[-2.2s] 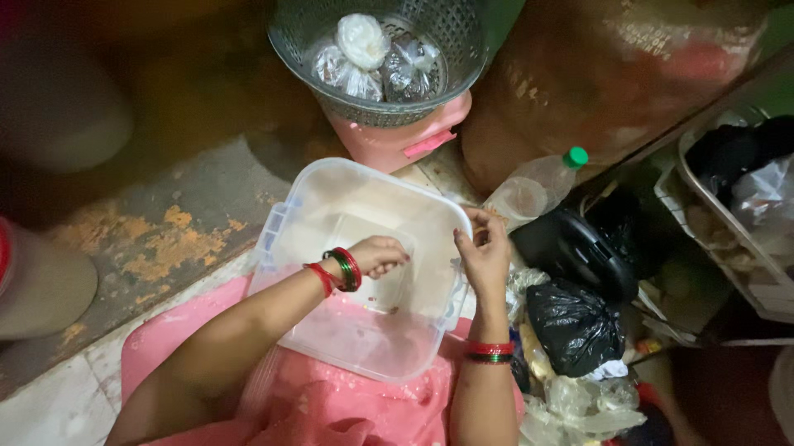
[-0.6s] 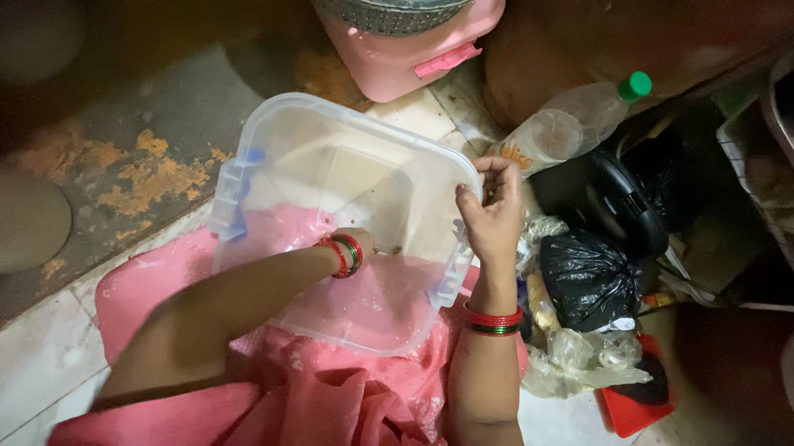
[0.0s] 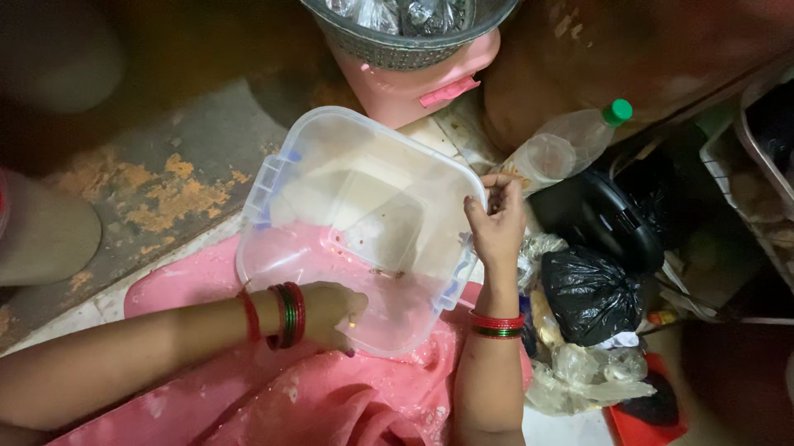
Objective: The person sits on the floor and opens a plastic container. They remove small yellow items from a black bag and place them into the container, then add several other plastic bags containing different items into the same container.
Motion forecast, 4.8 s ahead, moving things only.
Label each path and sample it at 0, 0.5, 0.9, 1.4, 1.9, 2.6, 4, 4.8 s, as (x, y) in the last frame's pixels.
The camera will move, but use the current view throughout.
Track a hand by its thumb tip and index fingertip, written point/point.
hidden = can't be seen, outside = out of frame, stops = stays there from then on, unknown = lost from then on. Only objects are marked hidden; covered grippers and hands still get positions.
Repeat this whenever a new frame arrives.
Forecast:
clear plastic container with blue handles: (360, 230) (363, 226) (375, 220) (384, 217) (390, 205) (392, 214) stops
handful of small yellow pieces: hidden hidden (370, 267) (402, 280) (440, 262) (413, 213) (424, 220) (425, 223)
left hand: (350, 353)/(352, 318) (366, 281)/(353, 294) (375, 235)/(396, 256) (383, 221)/(431, 249) (442, 269)/(464, 240) (421, 220)/(428, 191) (416, 217)/(427, 209) (413, 216)/(425, 216)
right hand: (469, 198)/(484, 182) (474, 192)/(489, 179) (485, 190)/(497, 182) (490, 190)/(502, 184) (504, 178)/(517, 179) (432, 233)/(430, 218) (435, 226)/(435, 216) (436, 225)/(438, 222)

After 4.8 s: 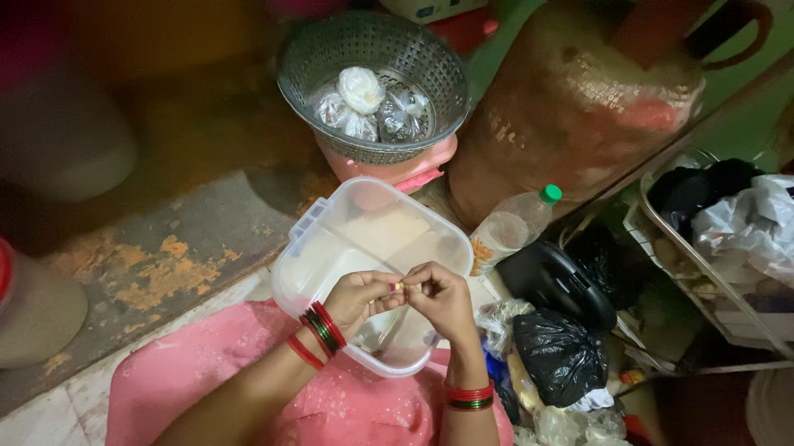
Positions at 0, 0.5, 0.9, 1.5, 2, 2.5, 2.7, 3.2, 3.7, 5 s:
handful of small yellow pieces: (398, 286) (401, 286) (401, 299) (427, 285) (451, 272) (437, 263) (426, 265) (420, 268) (420, 268) (412, 276)
left hand: (387, 281)/(398, 280) (388, 283)/(401, 281) (385, 255)/(419, 273) (447, 295)/(471, 291) (441, 280)/(447, 267) (429, 269)/(433, 259) (422, 267)/(427, 255) (415, 271)/(422, 261) (406, 266)/(415, 262) (405, 272)/(411, 270)
right hand: (407, 286)/(408, 284) (411, 287)/(410, 283) (464, 258)/(460, 256) (504, 259)/(478, 249) (514, 263)/(468, 239) (453, 263)/(448, 253) (432, 269)/(434, 263) (426, 270)/(431, 267) (428, 269)/(434, 266) (419, 278)/(419, 275)

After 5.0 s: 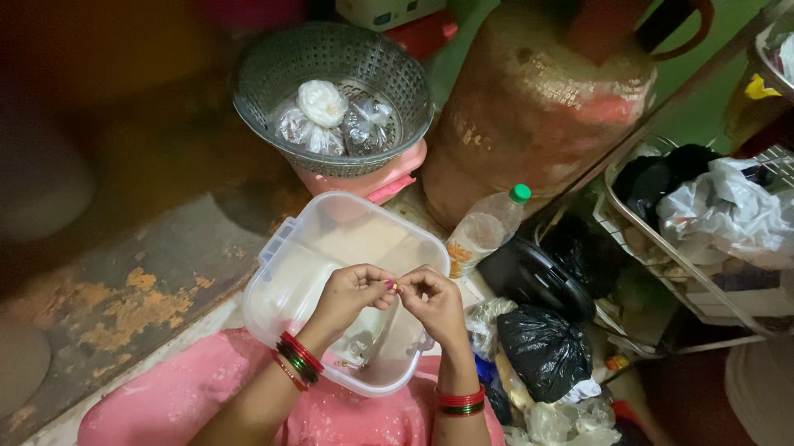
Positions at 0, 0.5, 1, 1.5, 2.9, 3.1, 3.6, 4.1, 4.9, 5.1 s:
handful of small yellow pieces: (393, 286) (397, 284) (395, 279) (394, 279) (395, 284) (394, 283) (391, 285) (382, 286) (383, 289) (370, 308)
right hand: (400, 289)/(400, 285) (402, 284)/(403, 282) (415, 273)/(411, 267) (396, 283)/(397, 272) (404, 285)/(403, 281) (402, 285)/(400, 280) (396, 285)/(394, 276) (389, 287)/(386, 276) (389, 291)/(392, 285) (397, 282)/(402, 276)

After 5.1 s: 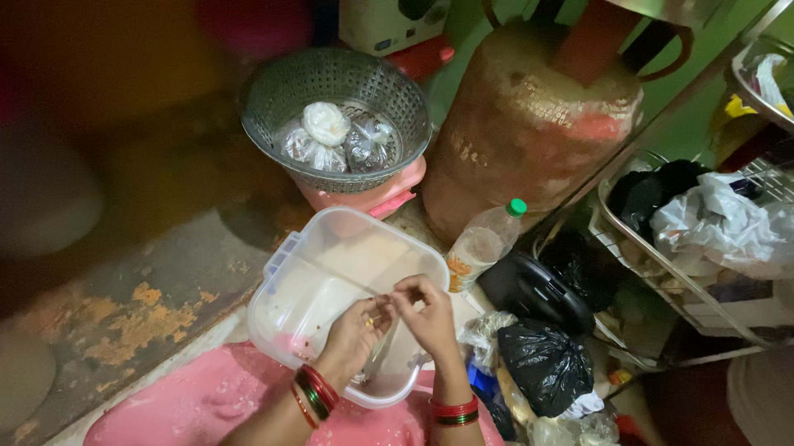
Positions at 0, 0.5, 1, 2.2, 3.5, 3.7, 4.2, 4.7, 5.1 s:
clear plastic container with blue handles: (347, 305) (347, 305) (346, 313) (444, 289) outside outside outside outside (522, 405)
left hand: (369, 300)/(383, 299) (393, 327)/(424, 327) (300, 293)/(295, 275) (336, 334)/(299, 297) outside outside outside outside (405, 365)/(409, 338)
right hand: (396, 295)/(400, 289) (447, 280)/(449, 277) (426, 293)/(437, 269) (545, 366)/(557, 326) outside outside outside outside outside/(643, 427)

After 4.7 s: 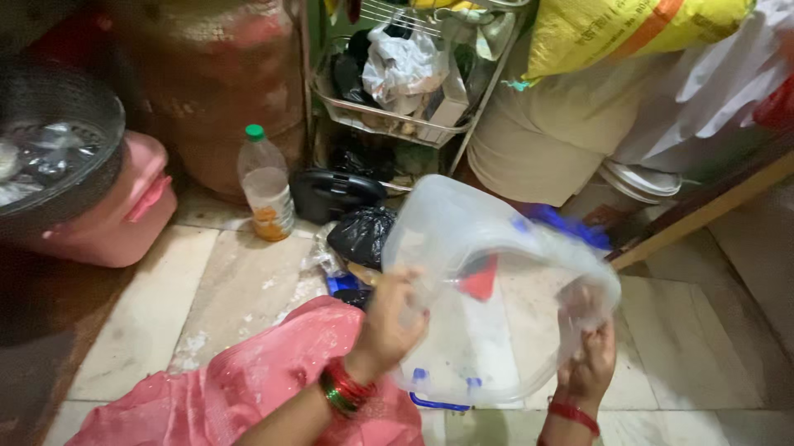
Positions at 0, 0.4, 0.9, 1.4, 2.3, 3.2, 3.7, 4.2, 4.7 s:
clear plastic container with blue handles: (494, 295) (310, 248) (246, 298) (226, 290) (226, 270) (255, 287) (253, 285) (228, 280) (223, 270)
large knotted black plastic bag: (362, 234) (362, 234) (362, 234) (362, 234) (362, 234) (362, 234) (362, 234) (362, 234) (382, 237)
left hand: (421, 314)/(411, 303) (229, 291)/(220, 272) (200, 358)/(187, 352) (199, 336)/(181, 335) (208, 301)/(187, 288) (209, 317)/(191, 307) (218, 318)/(210, 329) (262, 348)/(242, 335) (279, 338)/(273, 325)
right hand: (593, 331)/(595, 298) (417, 256)/(419, 219) (340, 275)/(338, 252) (283, 323)/(272, 306) (264, 289)/(253, 276) (329, 326)/(346, 316) (415, 348)/(417, 345) (426, 329)/(420, 313) (386, 273)/(400, 241)

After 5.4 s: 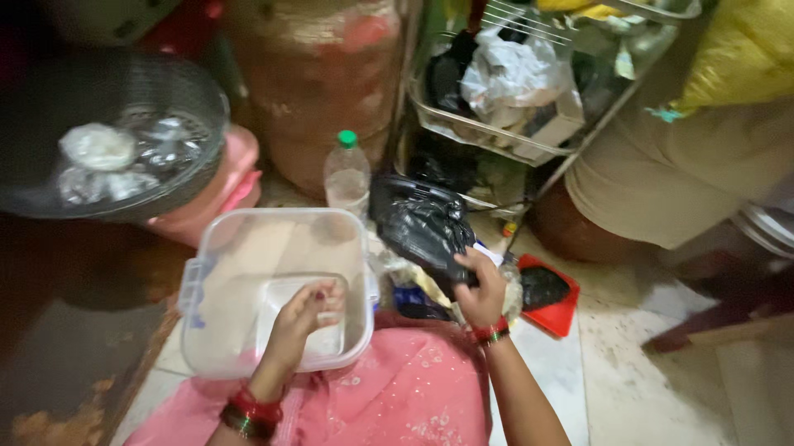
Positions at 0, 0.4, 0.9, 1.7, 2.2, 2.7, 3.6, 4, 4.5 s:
large knotted black plastic bag: (422, 229) (330, 266) (303, 276) (294, 292) (305, 285) (289, 265) (284, 274) stops
left hand: (323, 297)/(335, 284) (304, 286)/(290, 258) (270, 291)/(254, 271) (285, 307)/(251, 281) (308, 307)/(280, 257) (275, 260)/(285, 243) (300, 295)/(288, 271) (281, 341)/(255, 305) (266, 332)/(247, 316)
right hand: (463, 279)/(462, 257) (368, 302)/(398, 240) (343, 296)/(343, 269) (325, 286)/(330, 273) (322, 305)/(326, 292) (353, 258)/(354, 243) (436, 262)/(441, 252) (434, 277)/(426, 264) (437, 278)/(438, 265)

